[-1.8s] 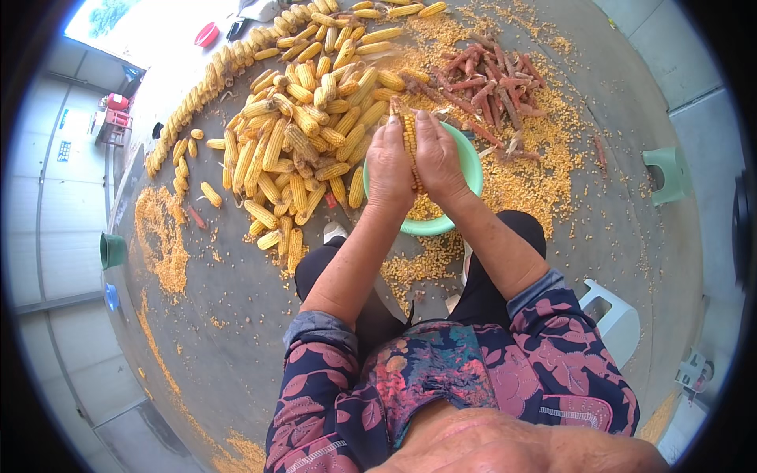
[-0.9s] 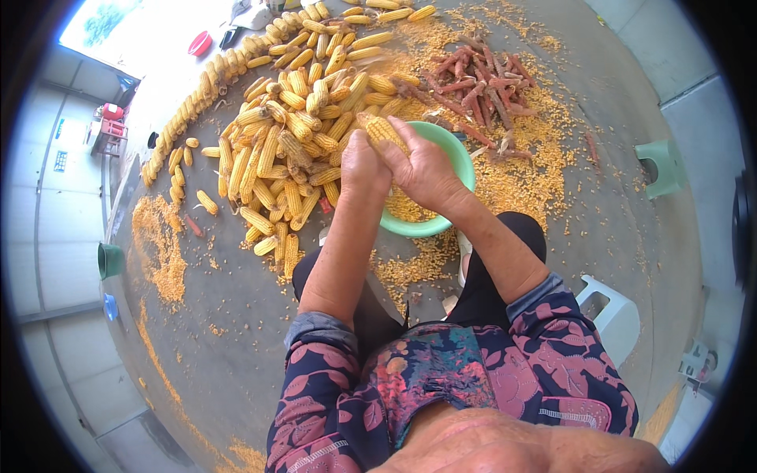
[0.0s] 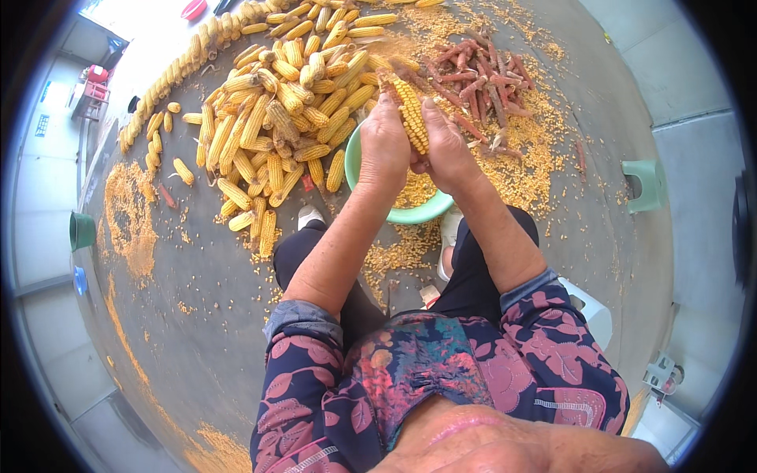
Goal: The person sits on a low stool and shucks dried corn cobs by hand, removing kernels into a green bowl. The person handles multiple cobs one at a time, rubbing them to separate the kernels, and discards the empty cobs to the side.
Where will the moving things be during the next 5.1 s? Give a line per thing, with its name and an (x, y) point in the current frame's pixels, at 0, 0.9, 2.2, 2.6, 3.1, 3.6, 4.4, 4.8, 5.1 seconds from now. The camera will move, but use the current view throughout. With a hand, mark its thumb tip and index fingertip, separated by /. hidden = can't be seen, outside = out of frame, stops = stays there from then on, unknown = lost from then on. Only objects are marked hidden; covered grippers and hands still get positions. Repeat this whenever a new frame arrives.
partly shelled yellow corn cob: (409, 112) (419, 107) (419, 103) (422, 95) (411, 97) (407, 104) (429, 85) (442, 107) (442, 106)
left hand: (384, 92)/(408, 104) (407, 102)/(415, 99) (429, 130)/(408, 90) (440, 132)/(421, 89) (413, 113)/(411, 99) (398, 107)/(414, 109) (420, 101)/(428, 121) (436, 116)/(444, 143) (412, 109)/(438, 139)
right hand: (427, 101)/(398, 105) (437, 96)/(407, 111) (443, 91)/(410, 111) (446, 90)/(412, 107) (433, 96)/(406, 99) (428, 96)/(399, 105) (447, 77)/(425, 89) (459, 65)/(436, 77) (468, 63)/(441, 74)

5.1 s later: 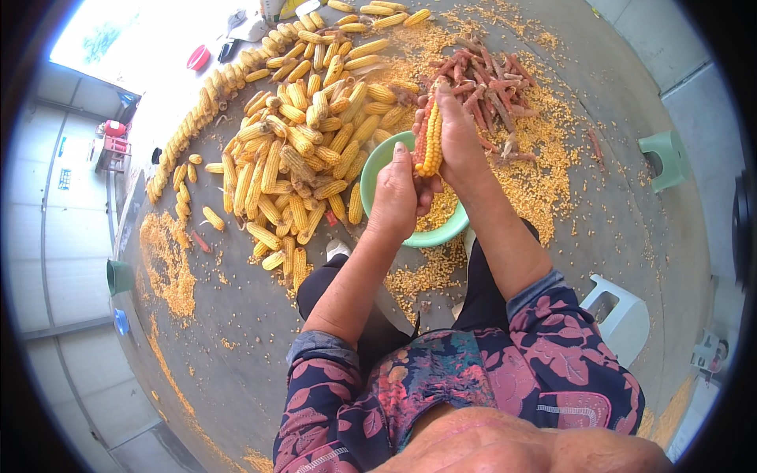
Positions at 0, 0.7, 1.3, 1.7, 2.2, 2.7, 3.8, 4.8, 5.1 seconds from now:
partly shelled yellow corn cob: (429, 134) (435, 136) (430, 131) (424, 135) (425, 134) (414, 144) (390, 155) (425, 151) (415, 156)
left hand: (401, 143)/(432, 166) (407, 149)/(434, 162) (425, 149)/(433, 173) (413, 152)/(431, 171) (403, 136)/(430, 159) (389, 135)/(420, 144) (368, 141)/(400, 139) (405, 147)/(422, 146) (387, 139)/(411, 135)
right hand: (445, 85)/(424, 101) (446, 92)/(431, 106) (444, 97)/(420, 113) (442, 94)/(422, 110) (447, 94)/(415, 108) (427, 102)/(403, 113) (398, 128)/(393, 143) (437, 109)/(407, 124) (428, 113)/(400, 135)

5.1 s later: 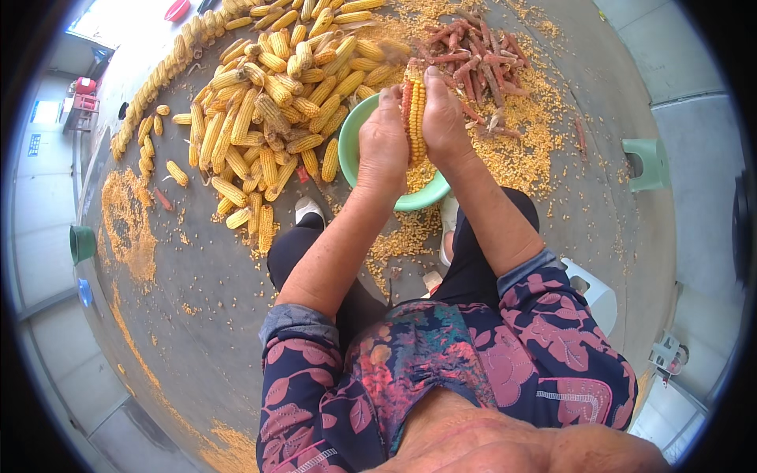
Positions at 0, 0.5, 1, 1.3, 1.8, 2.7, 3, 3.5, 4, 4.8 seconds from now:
partly shelled yellow corn cob: (414, 112) (406, 116) (409, 114) (391, 107) (407, 92) (414, 90) (406, 91) (396, 95) (405, 92) (399, 97)
left hand: (387, 90)/(412, 89) (379, 94)/(404, 100) (386, 88)/(409, 94) (372, 83)/(387, 85) (381, 81)/(392, 83) (386, 79)/(401, 80) (380, 80)/(394, 84) (378, 93)/(394, 89) (382, 88)/(397, 90) (337, 80)/(344, 77)
right hand: (435, 70)/(399, 88) (419, 79)/(401, 90) (421, 73)/(398, 82) (392, 91)/(387, 93) (418, 88)/(410, 79) (428, 84)/(413, 82) (420, 86)/(408, 80) (403, 103)/(405, 80) (419, 86)/(410, 84) (415, 88)/(406, 102)

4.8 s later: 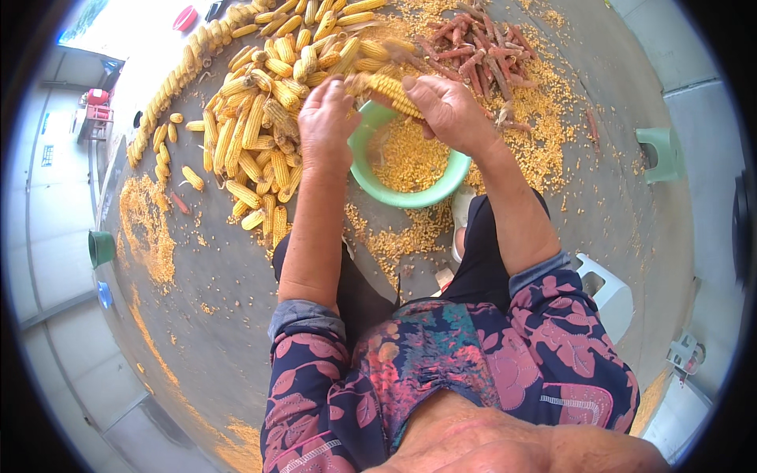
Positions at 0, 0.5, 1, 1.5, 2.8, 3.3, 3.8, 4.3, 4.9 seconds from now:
partly shelled yellow corn cob: (394, 95) (386, 104) (376, 87) (375, 106) (398, 108) (398, 112) (397, 107) (389, 105) (391, 103)
left hand: (334, 82)/(343, 79) (360, 99)/(377, 96) (358, 81)/(389, 103) (354, 94)/(384, 111) (386, 113)/(392, 89) (386, 122)/(388, 90) (385, 111)/(390, 90) (383, 112)/(379, 90) (381, 105)/(380, 88)
right hand: (407, 85)/(402, 99) (414, 67)/(396, 79) (395, 69)/(383, 91) (379, 86)/(373, 106) (418, 65)/(399, 86) (422, 63)/(405, 90) (422, 67)/(407, 90) (414, 67)/(396, 87) (415, 72)/(395, 89)

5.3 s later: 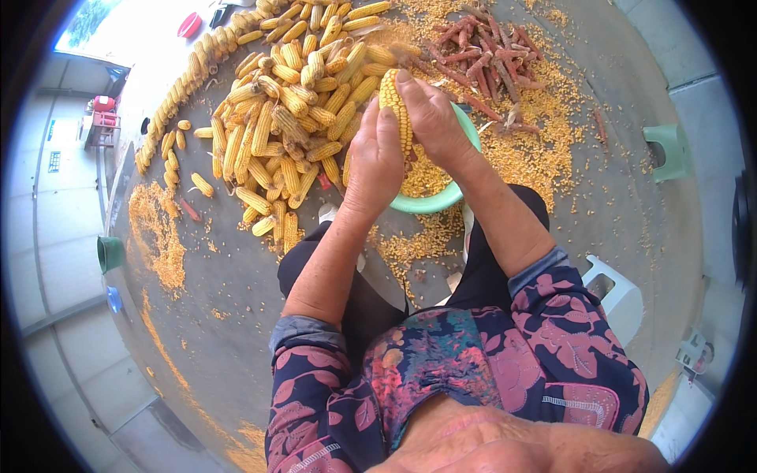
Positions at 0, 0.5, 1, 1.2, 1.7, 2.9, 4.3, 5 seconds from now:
partly shelled yellow corn cob: (396, 112) (396, 111) (389, 120) (371, 111) (380, 120) (393, 116) (413, 113) (395, 133)
left hand: (385, 112)/(388, 99) (378, 108)/(390, 101) (372, 112)/(397, 123) (357, 103)/(381, 114) (356, 94)/(378, 87) (355, 87)/(380, 81) (387, 83)/(392, 79) (367, 89)/(389, 87)
right hand: (405, 76)/(389, 94) (408, 71)/(388, 94) (405, 91)/(392, 117) (400, 84)/(385, 108) (386, 92)/(368, 116) (401, 109)/(381, 105) (406, 126)/(401, 88) (389, 91)/(378, 82)

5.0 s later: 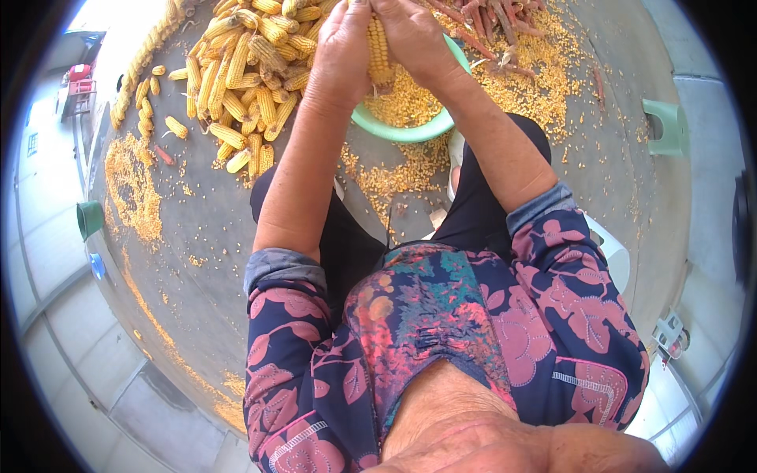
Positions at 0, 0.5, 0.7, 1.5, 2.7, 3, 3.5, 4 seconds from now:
partly shelled yellow corn cob: (378, 47) (377, 38) (383, 44) (378, 29) (387, 44) (411, 55) (343, 52) (338, 47)
left hand: (349, 1)/(374, 1) (354, 7)/(378, 8) (367, 9)/(385, 4) (376, 22)/(371, 9) (396, 40)/(381, 17) (424, 51)/(409, 21) (326, 12)/(342, 16) (312, 22)/(339, 20)
right hand: (373, 4)/outside outside/(368, 17) outside/(372, 14) outside/(367, 17) (399, 15)/(373, 26) (386, 27)/(373, 24) (385, 18)/(382, 30) (336, 31)/(327, 41)

